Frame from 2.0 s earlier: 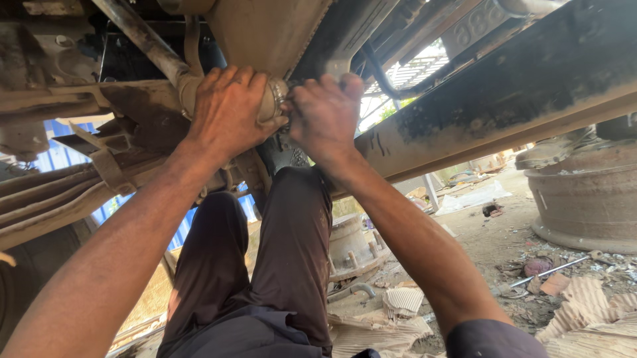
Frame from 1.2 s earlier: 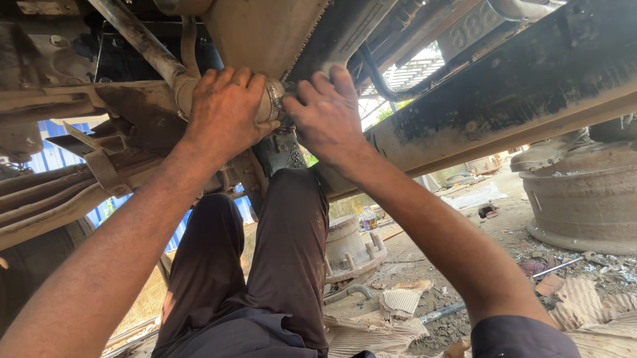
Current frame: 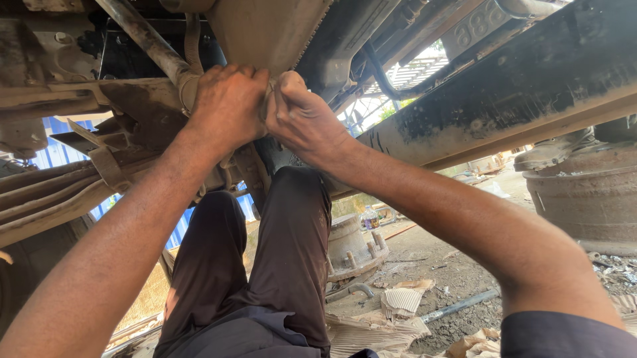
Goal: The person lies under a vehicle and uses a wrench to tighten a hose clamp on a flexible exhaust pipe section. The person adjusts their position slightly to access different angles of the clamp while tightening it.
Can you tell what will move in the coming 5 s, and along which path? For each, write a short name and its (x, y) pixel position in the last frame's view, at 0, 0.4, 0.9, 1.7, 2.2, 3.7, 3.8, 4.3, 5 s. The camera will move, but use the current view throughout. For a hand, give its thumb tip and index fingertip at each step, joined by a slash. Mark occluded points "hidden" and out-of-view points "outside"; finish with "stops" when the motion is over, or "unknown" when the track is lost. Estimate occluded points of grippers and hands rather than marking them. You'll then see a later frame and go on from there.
left hand: (262, 116)/(258, 84) (264, 116)/(257, 86) (273, 123)/(258, 85) (274, 128)/(260, 77) (269, 126)/(259, 74) (262, 116)/(256, 86) (263, 115)/(257, 84) (272, 121)/(260, 82) (275, 136)/(262, 66)
right hand: (286, 102)/(300, 99) (289, 106)/(298, 105) (296, 108)/(295, 103) (301, 113)/(300, 106) (290, 107)/(298, 95) (286, 96)/(296, 109) (285, 94)/(296, 107) (292, 107)/(290, 101) (297, 107)/(297, 99)

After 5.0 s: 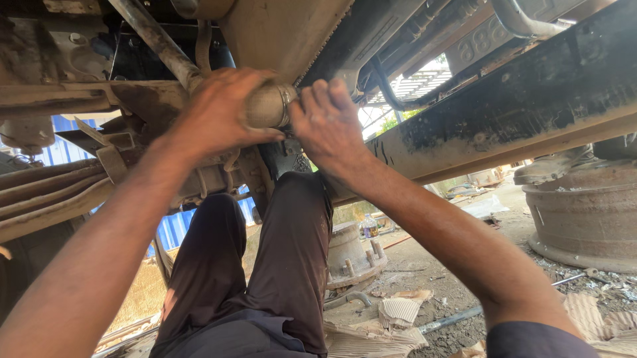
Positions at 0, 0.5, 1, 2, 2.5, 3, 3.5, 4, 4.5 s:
small steel combination wrench: hidden (269, 167) (215, 135) hidden hidden hidden hidden hidden hidden
left hand: (280, 142)/(272, 74) (187, 115)/(179, 109) (196, 114)/(195, 104) (189, 110)/(183, 102) (184, 111)/(176, 103) (175, 113)/(162, 105) (187, 117)/(174, 115) (191, 114)/(177, 115) (193, 105)/(179, 102)
right hand: (303, 115)/(304, 107) (265, 171)/(276, 170) (215, 144)/(215, 142) (236, 111)/(228, 117) (233, 94)/(224, 96) (234, 96)/(229, 101) (247, 104)/(240, 110) (255, 102)/(245, 109) (248, 100)/(240, 107)

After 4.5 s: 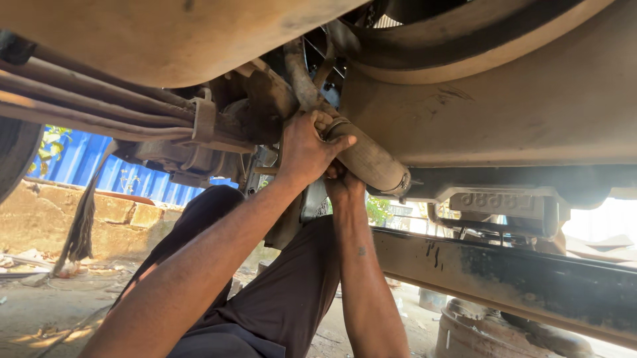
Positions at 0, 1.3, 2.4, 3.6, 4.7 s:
left hand: (353, 141)/(333, 124) (347, 148)/(324, 124) (328, 122)/(321, 125) (328, 155)/(327, 158) (333, 141)/(331, 141)
right hand: (355, 144)/(345, 144) (352, 146)/(347, 145) (345, 144)/(340, 145) (328, 158)/(313, 161) (322, 145)/(311, 145)

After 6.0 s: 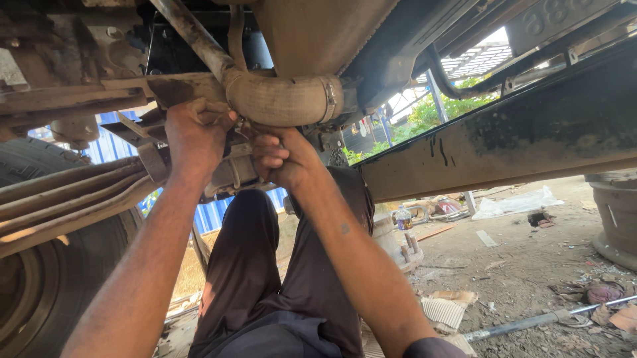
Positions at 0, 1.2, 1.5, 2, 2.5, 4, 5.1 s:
small steel combination wrench: (247, 133) (244, 156) (237, 158) (231, 148) (251, 163) (246, 163) (233, 150)
left hand: (234, 116)/(230, 112) (222, 94)/(228, 96) (236, 115)/(235, 112) (238, 118)/(233, 117) (236, 119)/(234, 115) (233, 94)/(243, 86) (233, 95)/(241, 89)
right hand: (258, 121)/(243, 127) (256, 133)/(240, 142) (244, 128)/(227, 136) (241, 129)/(231, 121) (253, 140)/(242, 153) (247, 137)/(238, 154) (247, 126)/(234, 139)

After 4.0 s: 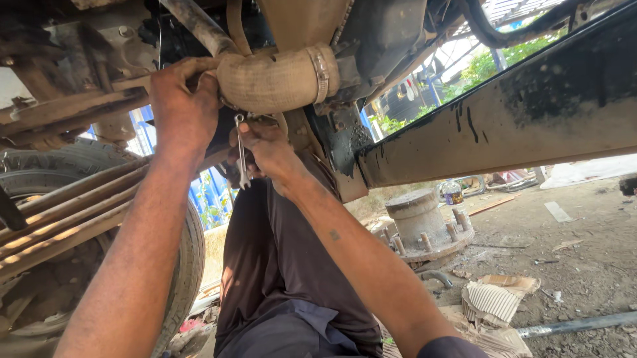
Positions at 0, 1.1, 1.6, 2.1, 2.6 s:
small steel combination wrench: (242, 152) (226, 138) (230, 142) (248, 145) (243, 155)
left hand: (210, 74)/(221, 63) (210, 75)/(219, 66) (211, 77)/(222, 67) (215, 76)/(223, 66) (205, 59)/(212, 60)
right hand: (239, 123)/(233, 143) (239, 110)/(226, 126) (245, 114)/(226, 121) (250, 103)/(247, 116) (240, 121)/(236, 127)

